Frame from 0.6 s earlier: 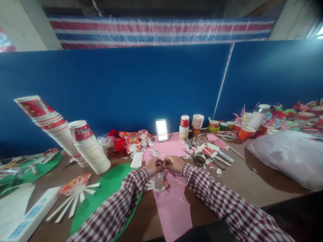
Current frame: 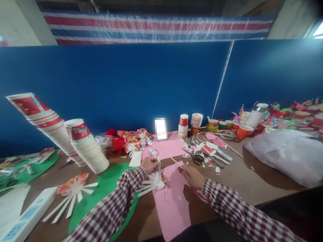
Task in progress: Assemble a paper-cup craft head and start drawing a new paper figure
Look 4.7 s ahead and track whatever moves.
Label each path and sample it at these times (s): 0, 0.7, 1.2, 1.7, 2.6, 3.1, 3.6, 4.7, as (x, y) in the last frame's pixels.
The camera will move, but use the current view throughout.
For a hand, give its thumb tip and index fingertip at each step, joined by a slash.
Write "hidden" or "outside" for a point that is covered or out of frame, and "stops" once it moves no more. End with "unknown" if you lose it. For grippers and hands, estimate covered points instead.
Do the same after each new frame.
thin wooden stick: (181, 166) (183, 164) (170, 148) (168, 154) (168, 157) (169, 158) (179, 158) (178, 160)
right hand: (182, 170)/(178, 171) (180, 165)/(177, 165) (172, 151)/(170, 150) (171, 155)/(168, 153) (169, 157)/(164, 156) (169, 158)/(164, 158) (166, 160)/(162, 158) (166, 160)/(161, 159)

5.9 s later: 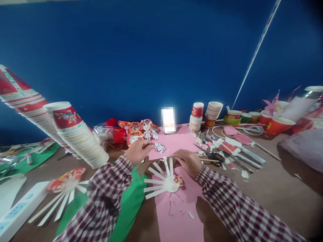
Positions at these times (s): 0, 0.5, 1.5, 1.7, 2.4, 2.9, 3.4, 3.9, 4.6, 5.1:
left hand: (159, 146)/(160, 144) (166, 148)/(166, 147) (172, 156)/(172, 157) (172, 156)/(172, 156) (173, 158)/(174, 156) (174, 159)/(175, 160) (175, 156)/(173, 163) (174, 154)/(174, 160) (173, 157)/(174, 157) (173, 158)/(174, 157)

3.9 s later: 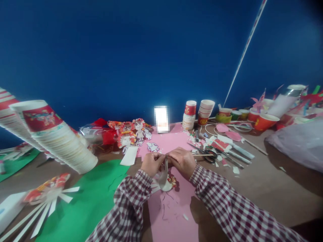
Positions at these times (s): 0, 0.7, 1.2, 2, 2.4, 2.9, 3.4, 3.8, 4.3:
left hand: (167, 155)/(167, 160) (166, 157)/(167, 157) (166, 158)/(167, 157) (167, 161)/(168, 160) (168, 157)/(166, 163) (167, 156)/(167, 161) (168, 159)/(168, 157) (167, 158)/(164, 151) (166, 156)/(163, 151)

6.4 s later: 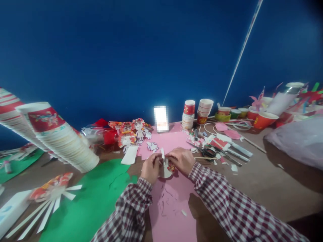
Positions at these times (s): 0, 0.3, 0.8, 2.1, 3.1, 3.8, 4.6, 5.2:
thin wooden stick: (189, 157) (189, 157) (187, 157) (184, 156) (184, 155) (183, 154) (183, 156) (182, 159)
left hand: (160, 158)/(162, 155) (163, 161)/(164, 158) (163, 159)/(161, 150) (163, 159)/(165, 158) (163, 158)/(165, 158) (162, 159)/(163, 163) stops
right hand: (168, 157)/(166, 157) (169, 157)/(166, 156) (167, 158)/(164, 157) (166, 159)/(164, 158) (166, 159)/(163, 159) (165, 161)/(162, 159) (167, 161)/(163, 159) (165, 162)/(163, 163)

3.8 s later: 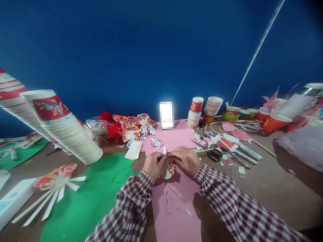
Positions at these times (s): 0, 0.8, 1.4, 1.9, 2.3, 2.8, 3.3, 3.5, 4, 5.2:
paper-cup cutout with white strips: (169, 171) (169, 170) (168, 170) (169, 168) (168, 168) (167, 167) (167, 170) (167, 171) (168, 169) (164, 164)
thin wooden stick: (190, 153) (189, 155) (189, 157) (191, 154) (190, 156) (189, 157) (188, 158) (189, 156) (190, 154) (184, 141)
left hand: (167, 156)/(168, 160) (165, 158)/(168, 158) (165, 160)/(167, 159) (168, 158)/(169, 157) (166, 158)/(169, 161) (163, 158)/(165, 162) (162, 161)/(164, 163) (163, 161)/(165, 161) (163, 160)/(166, 160) (162, 155)/(162, 153)

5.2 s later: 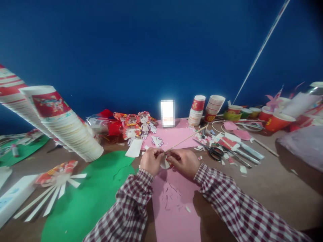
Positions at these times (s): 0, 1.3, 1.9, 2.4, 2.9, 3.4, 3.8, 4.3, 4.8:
thin wooden stick: (186, 139) (186, 148) (188, 154) (188, 152) (188, 152) (188, 151) (188, 150) (185, 152) (185, 152)
left hand: (163, 153)/(163, 152) (165, 157)/(164, 156) (161, 161)/(165, 154) (164, 158)/(166, 156) (162, 157)/(164, 158) (163, 156)/(166, 157) (164, 156)/(164, 160) (162, 160)/(160, 163) (162, 160)/(163, 162)

